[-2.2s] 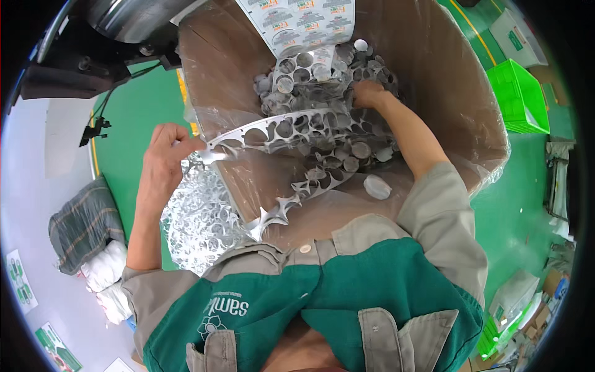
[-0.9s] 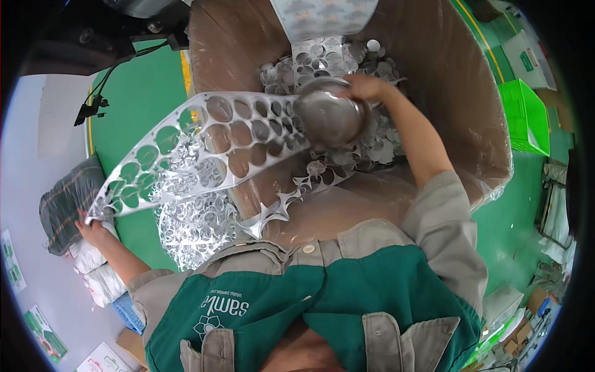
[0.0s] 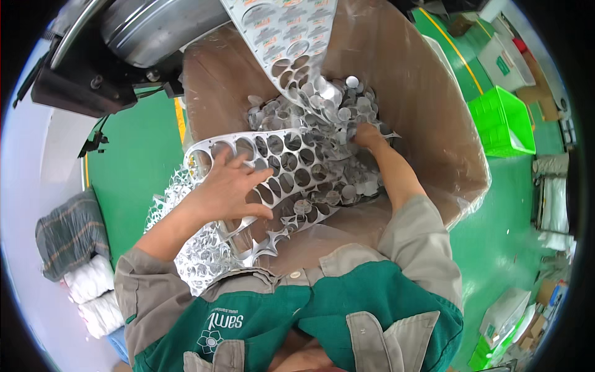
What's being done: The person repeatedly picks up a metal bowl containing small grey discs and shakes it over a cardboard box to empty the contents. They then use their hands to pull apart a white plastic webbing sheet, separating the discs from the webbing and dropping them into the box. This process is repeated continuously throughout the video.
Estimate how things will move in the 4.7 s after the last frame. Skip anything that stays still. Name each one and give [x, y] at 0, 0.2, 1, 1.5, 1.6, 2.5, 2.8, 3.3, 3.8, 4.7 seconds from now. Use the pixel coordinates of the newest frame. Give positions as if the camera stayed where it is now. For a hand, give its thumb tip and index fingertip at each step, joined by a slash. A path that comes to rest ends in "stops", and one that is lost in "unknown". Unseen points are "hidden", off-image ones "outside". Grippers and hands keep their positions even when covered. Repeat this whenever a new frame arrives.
stainless steel bowl: [358, 149] [352, 140] [301, 155] [264, 111] [256, 114] [347, 152] [346, 138] [346, 110] [358, 156] [294, 76]
perforated silver-white webbing strip: [265, 166] [264, 166] [207, 197] [223, 207] [220, 211] [170, 224] [251, 199] [251, 199] [283, 190] [280, 150]
left hand: [261, 215]/[266, 171] [251, 219]/[258, 186] [136, 230]/[144, 214] [150, 246]/[150, 238] [135, 255]/[133, 251] [30, 268]/[21, 257] [98, 203]/[87, 179] [218, 150]/[226, 125] [258, 203]/[259, 174] [223, 130]/[227, 112]
right hand: [355, 138]/[360, 126] [341, 136]/[344, 126] [309, 143]/[313, 119] [320, 64]/[300, 63] [314, 79]/[292, 87] [336, 134]/[347, 129] [348, 134]/[351, 125] [356, 67]/[336, 67] [343, 149]/[337, 135] [343, 49]/[330, 47]

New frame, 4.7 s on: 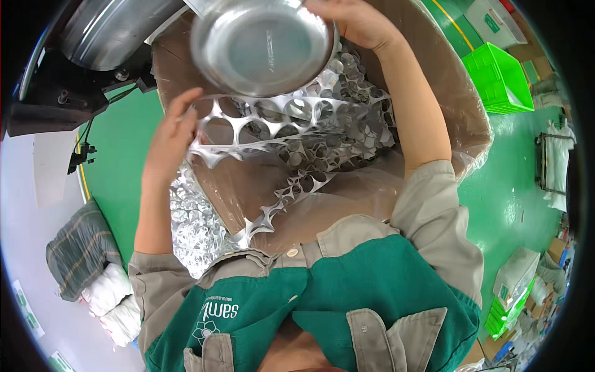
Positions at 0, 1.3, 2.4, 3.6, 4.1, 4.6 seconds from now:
stainless steel bowl: [264, 45] [355, 99] [325, 105] [320, 115] [266, 88] [356, 116]
perforated silver-white webbing strip: [260, 123] [248, 143] [268, 171] [162, 155] [158, 155] [215, 149]
left hand: [197, 112]/[200, 94] [161, 137]/[172, 124] [242, 212]/[251, 165] [46, 198]/[57, 177] [97, 175]/[110, 166] [97, 162]/[111, 157]
right hand: [311, 8]/[298, 10] [340, 101]/[340, 90] [314, 96]/[306, 80] [316, 100]/[318, 86] [320, 42]/[285, 27] [348, 118]/[349, 110]

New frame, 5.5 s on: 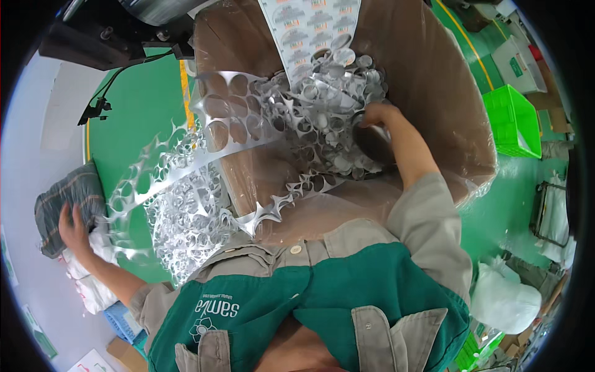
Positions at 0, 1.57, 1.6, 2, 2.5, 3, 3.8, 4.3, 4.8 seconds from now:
stainless steel bowl: [374, 139] [394, 123] [398, 125] [377, 43] [363, 92] [393, 135] [352, 24] [356, 101] [377, 133]
perforated silver-white webbing strip: [205, 144] [172, 129] [175, 130] [171, 125] [192, 118] [143, 179] [278, 143] [276, 136] [231, 110]
left hand: [75, 207]/[65, 202] [88, 141]/[96, 124] [98, 137]/[108, 124] [84, 150]/[90, 135] [93, 122]/[101, 95] [17, 226]/[15, 214] [276, 158]/[273, 131] [271, 134]/[270, 120] [205, 113]/[204, 99]
right hand: [366, 129]/[372, 125] [362, 136]/[362, 122] [367, 136]/[367, 122] [423, 19]/[394, 4] [350, 70]/[357, 58] [367, 143]/[366, 133] [398, 37]/[369, 33] [348, 74]/[351, 71] [362, 129]/[368, 122]

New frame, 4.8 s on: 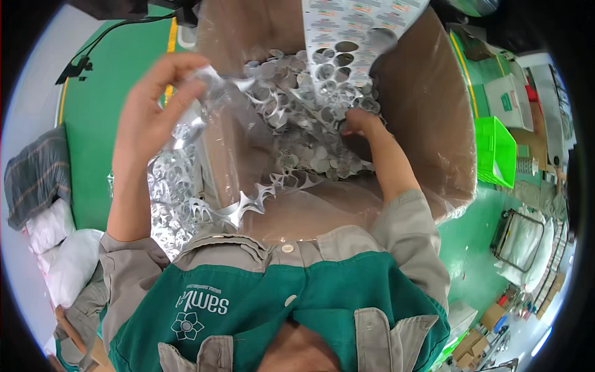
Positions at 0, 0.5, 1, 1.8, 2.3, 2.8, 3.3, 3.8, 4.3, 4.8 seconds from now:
stainless steel bowl: [359, 138] [398, 67] [407, 88] [418, 79] [384, 121] [361, 122] [357, 131] [356, 135] [371, 123] [358, 113]
perforated silver-white webbing strip: [232, 93] [339, 146] [302, 114] [333, 137] [282, 201] [282, 201] [282, 201] [282, 201] [282, 201] [261, 154]
left hand: [201, 90]/[202, 75] [371, 127]/[375, 115] [358, 160]/[355, 146] [325, 83]/[318, 82] [335, 100]/[330, 79] [325, 103]/[331, 88] [319, 110]/[331, 91] [321, 115]/[326, 91] [326, 104]/[331, 81] [279, 112]/[287, 88]
right hand: [345, 131]/[351, 125] [398, 75]/[411, 63] [406, 97]/[419, 90] [421, 106]/[438, 95] [357, 172]/[365, 170] unknown

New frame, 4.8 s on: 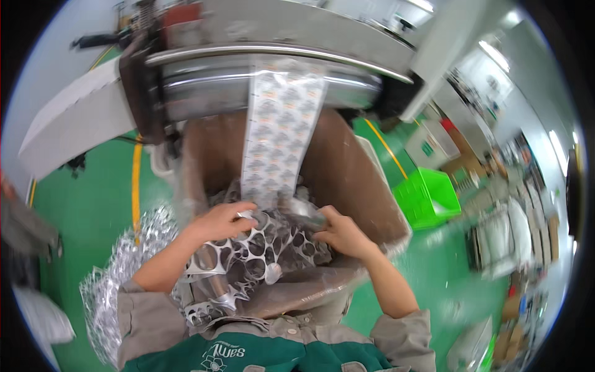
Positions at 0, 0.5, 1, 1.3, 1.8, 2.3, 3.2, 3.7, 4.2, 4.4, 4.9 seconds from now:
stainless steel bowl: [302, 213] [295, 163] [276, 189] [348, 171] [303, 201] [311, 232] [279, 154] [290, 213] [296, 222] [296, 219] [291, 235]
perforated silver-white webbing strip: [246, 249] [251, 229] [264, 225] [258, 203] [247, 191] [249, 197] [245, 226] [259, 225] [208, 210] [222, 219] [183, 229]
left hand: [250, 223]/[251, 206] [243, 231]/[242, 219] [238, 224]/[238, 218] [221, 181]/[222, 175] [212, 168]/[215, 165] [231, 183]/[224, 176] [193, 228]/[195, 213] [207, 223]/[212, 213] [113, 186]/[111, 156] [137, 193]/[143, 170] [77, 202]/[70, 173]
right hand: [318, 238]/[319, 219] [327, 165]/[315, 163] [293, 192]/[288, 181] [339, 154]/[322, 146] [319, 184]/[309, 175] [301, 223]/[295, 213] [334, 148]/[313, 133] [286, 210]/[290, 202] [289, 212]/[294, 199] [290, 217]/[288, 207] [280, 225]/[279, 211]

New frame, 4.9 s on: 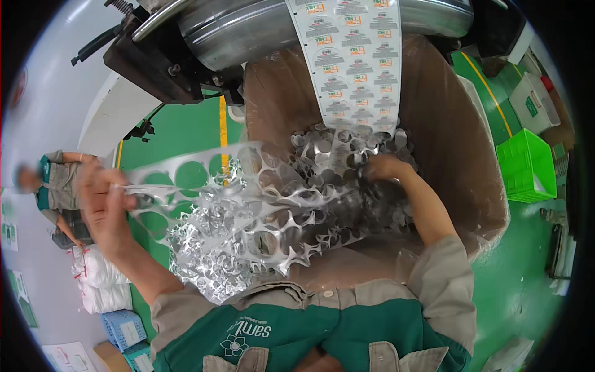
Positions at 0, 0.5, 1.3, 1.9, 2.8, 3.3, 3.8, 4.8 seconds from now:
stainless steel bowl: [379, 189] [374, 149] [390, 184] [400, 192] [374, 145] [376, 178] [396, 100] [361, 165]
perforated silver-white webbing strip: [232, 191] [254, 185] [296, 188] [299, 201] [273, 172] [221, 189] [297, 191] [282, 158]
left hand: [118, 185]/[108, 162] [300, 213]/[316, 173] [286, 184]/[278, 159] [299, 189]/[309, 175] [150, 151]/[158, 127] [74, 204]/[68, 196] [311, 223]/[317, 184] [196, 142]/[214, 130]
right hand: [368, 175]/[369, 158] [365, 145]/[367, 127] [389, 170]/[386, 157] [396, 186]/[400, 181] [390, 131]/[379, 118] [375, 163]/[377, 151] [438, 88]/[413, 79] [371, 154]/[375, 144]

